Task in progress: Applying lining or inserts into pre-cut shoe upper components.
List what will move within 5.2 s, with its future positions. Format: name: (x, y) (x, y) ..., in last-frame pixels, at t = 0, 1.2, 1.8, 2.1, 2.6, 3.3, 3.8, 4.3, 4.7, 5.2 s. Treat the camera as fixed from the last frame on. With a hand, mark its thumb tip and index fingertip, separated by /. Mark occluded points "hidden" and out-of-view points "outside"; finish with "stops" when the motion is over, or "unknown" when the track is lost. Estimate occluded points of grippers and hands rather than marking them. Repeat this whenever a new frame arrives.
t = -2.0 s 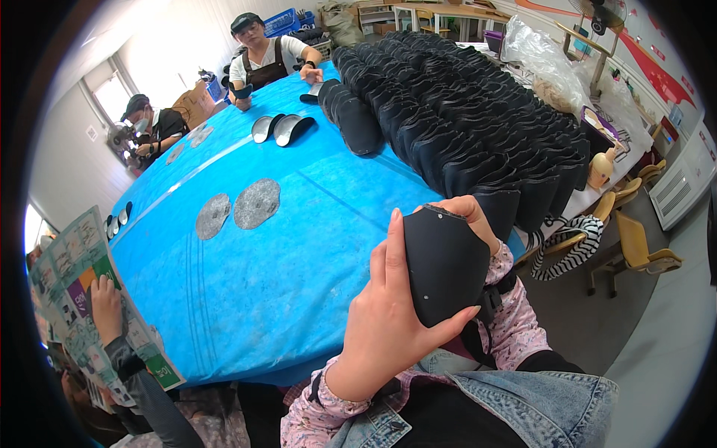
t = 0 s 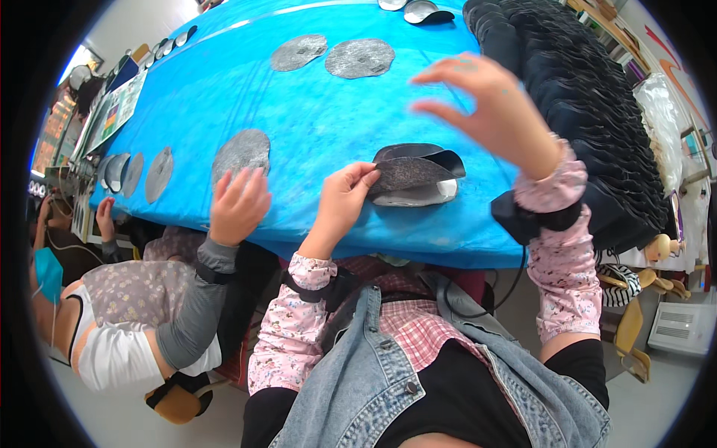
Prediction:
black shoe upper piece with grey lining: (416, 175) (398, 118) (400, 121) (411, 113) (436, 165) (449, 139) (454, 145) (453, 147) (450, 149) (442, 154)
left hand: (378, 171)/(380, 169) (373, 120)/(400, 122) (380, 120)/(406, 118) (299, 98)/(332, 70) (368, 140)/(399, 110) (414, 134)/(416, 94) (405, 137)/(410, 87) (432, 141)/(419, 71) (436, 139)/(411, 60) (422, 129)/(395, 31)
right hand: (422, 117)/(431, 100) (461, 78)/(446, 39) (454, 102)/(453, 62) (489, 141)/(503, 129) (515, 170)/(514, 162) (527, 152)/(499, 102) (521, 142)/(503, 100) (497, 150)/(484, 113) (479, 136)/(470, 116) (468, 138)/(457, 126)

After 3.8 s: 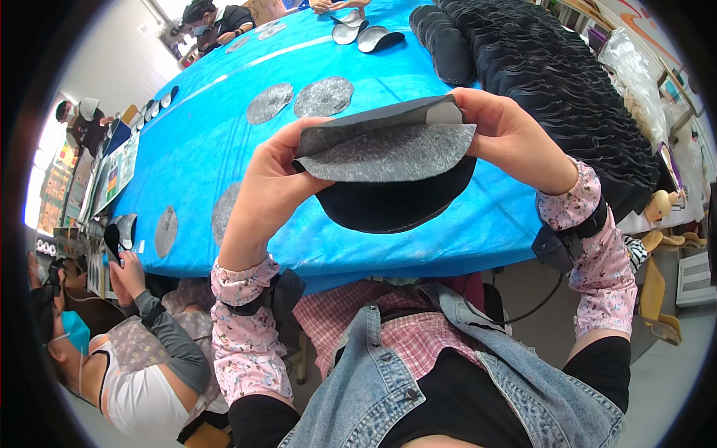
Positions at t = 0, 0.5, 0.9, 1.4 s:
left hand: (344, 168)/(340, 122) (367, 165)/(345, 106) (372, 162)/(335, 99) (361, 157)/(317, 78)
right hand: (452, 142)/(424, 108) (429, 156)/(412, 126) (407, 149)/(401, 132) (399, 153)/(393, 145)

